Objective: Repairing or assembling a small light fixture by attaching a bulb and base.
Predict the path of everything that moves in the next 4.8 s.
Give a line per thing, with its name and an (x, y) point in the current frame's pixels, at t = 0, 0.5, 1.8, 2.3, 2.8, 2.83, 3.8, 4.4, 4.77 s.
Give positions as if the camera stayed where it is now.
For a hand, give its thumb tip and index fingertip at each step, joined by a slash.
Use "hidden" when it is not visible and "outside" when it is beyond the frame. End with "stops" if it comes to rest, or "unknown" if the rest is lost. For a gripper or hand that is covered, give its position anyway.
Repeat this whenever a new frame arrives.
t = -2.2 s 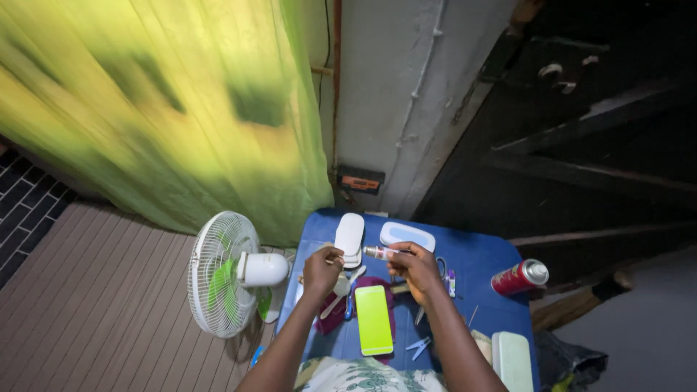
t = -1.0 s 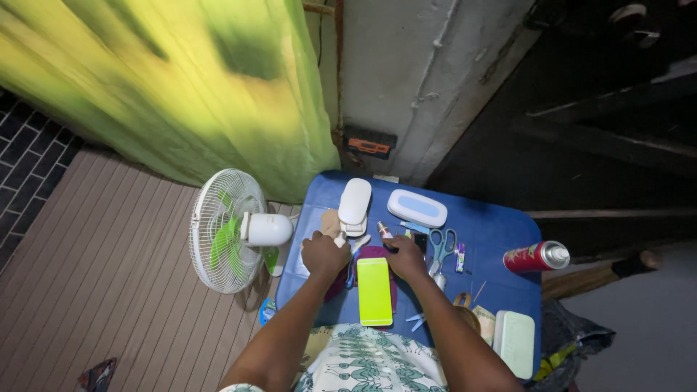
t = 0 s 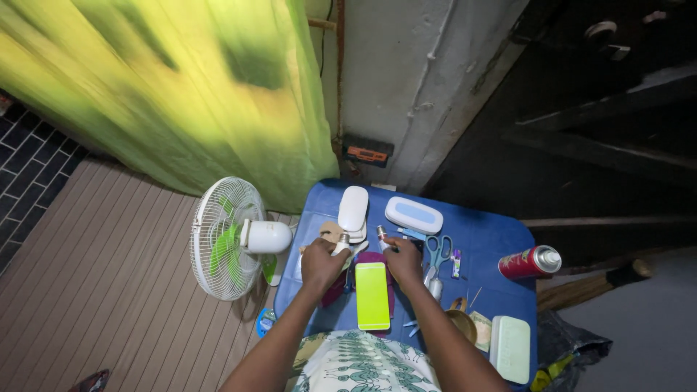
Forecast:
white LED light bulb: (342, 247) (361, 246) (432, 215) (427, 204) (421, 193) (419, 192) (435, 190) (453, 177) (482, 156)
beige cloth rag: (331, 231) (347, 234) (386, 248) (368, 252) (365, 248) (364, 247) (342, 263) (364, 269) (355, 332)
small glue tube: (382, 238) hidden (408, 293) stops
left hand: (348, 252)/(332, 248) (359, 244)/(349, 240) (422, 184)/(414, 167) (395, 157)/(379, 173) (382, 156)/(377, 171) (382, 156)/(376, 172) (365, 196)/(363, 196) (371, 259)/(371, 244) (401, 186)/(407, 175)
right hand: (386, 249)/(386, 239) (371, 231)/(360, 229) (439, 186)/(421, 178) (402, 205)/(418, 189) (426, 180)/(406, 175) (424, 180)/(406, 177) (415, 203)/(432, 170) (433, 193)/(453, 154) (476, 179)/(487, 129)

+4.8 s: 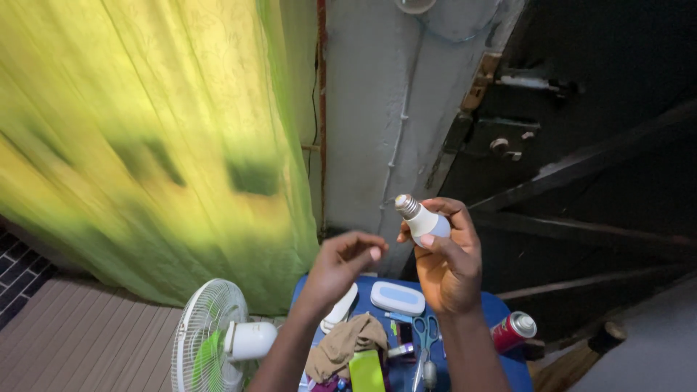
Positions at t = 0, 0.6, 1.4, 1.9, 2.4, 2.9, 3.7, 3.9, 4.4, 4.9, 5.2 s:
white LED light bulb: (424, 221) (430, 157) (430, 39) (425, 20) (428, 11) (430, 12) (429, 13) (427, 14) (424, 12) (428, 15) (433, 11)
white lamp holder with round base: (415, 4) (415, 4) (415, 4) outside outside outside outside outside outside outside outside
left hand: (378, 255)/(382, 247) (408, 138)/(418, 125) (407, 26)/(412, 18) outside outside outside outside outside outside outside outside
right hand: (426, 239)/(428, 207) (412, 191)/(450, 147) (408, 71)/(452, 30) (408, 50)/(443, 14) (409, 34)/outside (421, 9)/(435, 20) outside/(441, 24) (453, 4)/(423, 31) (456, 7)/(410, 34) (459, 1)/(412, 32) outside/(429, 18)

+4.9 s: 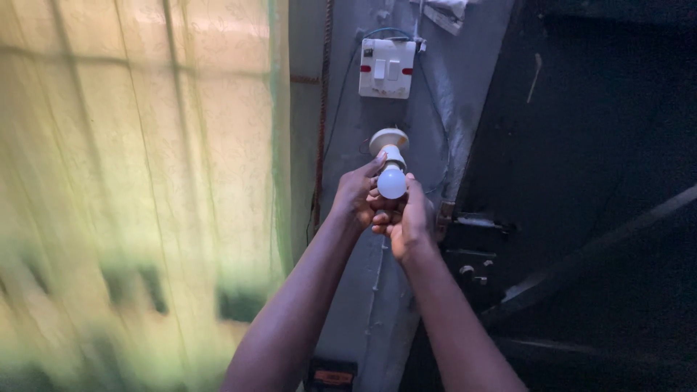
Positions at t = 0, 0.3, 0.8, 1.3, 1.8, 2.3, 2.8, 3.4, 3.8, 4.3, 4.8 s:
white LED light bulb: (392, 181) (395, 179) (391, 179) (405, 174) (401, 173) (405, 172) (400, 173) (388, 181) stops
left hand: (379, 153)/(391, 167) (378, 155)/(390, 164) (384, 156)/(393, 162) (389, 157)/(400, 163) (395, 147)/(394, 160) (397, 145)/(402, 152) (390, 143)/(397, 150) (357, 151)/(382, 176) (339, 260)/(358, 230) (380, 337)/(398, 276) (337, 326)/(322, 307)
right hand: (412, 175)/(382, 189) (386, 166)/(393, 183) (378, 186)/(405, 173) (389, 168)/(405, 178) (388, 179)/(413, 170) (391, 169)/(412, 172) (385, 179)/(422, 164) (386, 190)/(413, 165) (368, 299)/(362, 251) (412, 277)/(416, 250) (413, 312)/(364, 289)

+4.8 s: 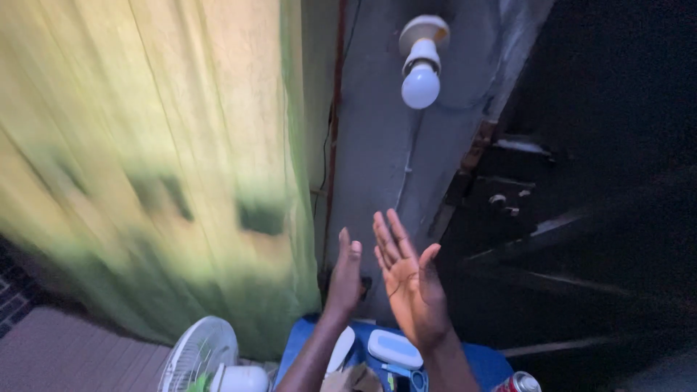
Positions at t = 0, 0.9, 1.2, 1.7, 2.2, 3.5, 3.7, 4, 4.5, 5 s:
left hand: (357, 248)/(343, 226) (318, 296)/(329, 313) (324, 293)/(338, 301) (326, 292)/(342, 291) (326, 294)/(342, 297) (309, 310)/(325, 299) (314, 308)/(327, 299) (311, 309)/(327, 301) (323, 304)/(334, 295) (325, 298)/(344, 296)
right hand: (443, 245)/(388, 214) (429, 282)/(400, 276) (437, 291)/(409, 287) (439, 292)/(413, 288) (441, 295)/(415, 290) (442, 291)/(416, 292) (440, 289)/(416, 291) (438, 288)/(417, 291) (444, 288)/(420, 290) (441, 277)/(412, 275)

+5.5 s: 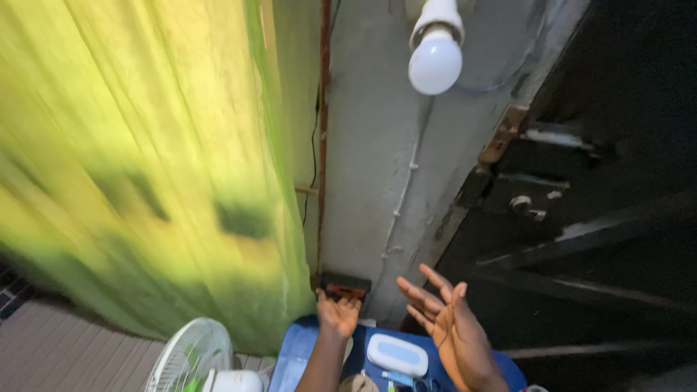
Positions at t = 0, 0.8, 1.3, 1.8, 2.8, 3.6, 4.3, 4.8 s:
white LED light bulb: (436, 62) (436, 62) (436, 62) (436, 62) (436, 62) (478, 65) (484, 37) (472, 40)
white lamp holder with round base: (437, 14) (437, 14) (437, 14) (437, 14) (437, 14) outside outside outside
left hand: (317, 288)/(341, 286) (308, 282)/(333, 268) (310, 279)/(335, 269) (312, 279)/(336, 274) (358, 201)/(362, 203) outside/(464, 20) outside outside
right hand: (464, 282)/(423, 267) (459, 272)/(414, 258) (460, 271)/(414, 256) (460, 269)/(419, 254) (483, 209)/(443, 188) (451, 79)/(516, 36) (462, 19)/(520, 15) (460, 36)/(504, 18)

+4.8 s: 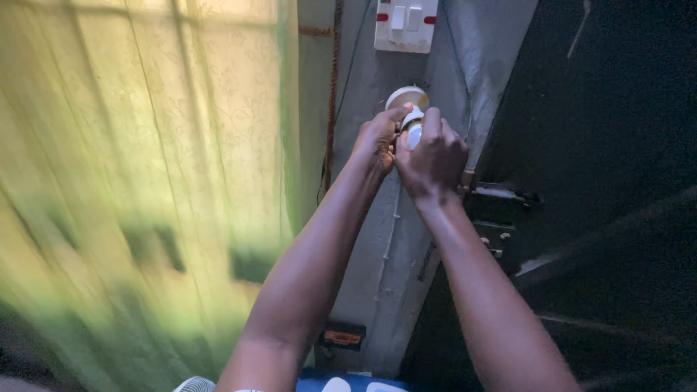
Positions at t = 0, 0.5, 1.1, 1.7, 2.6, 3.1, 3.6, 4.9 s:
white LED light bulb: (415, 134) (412, 135) (420, 131) (417, 134) (423, 132) (408, 137) (419, 133) (386, 220)
white lamp holder with round base: (408, 106) (411, 101) (413, 103) (412, 105) (413, 105) (410, 101) (409, 105) (399, 175)
left hand: (409, 104)/(413, 110) (410, 102)/(414, 111) (409, 101)/(418, 105) (410, 101)/(423, 108) (406, 102)/(423, 113) (405, 101)/(418, 109) (402, 101)/(421, 113) (391, 175)/(404, 163)
right hand: (404, 132)/(423, 124) (405, 138)/(419, 123) (405, 124)/(430, 121) (406, 130)/(426, 125) (406, 123)/(433, 124) (403, 140)/(415, 121) (402, 126)/(431, 128) (447, 165)/(434, 158)

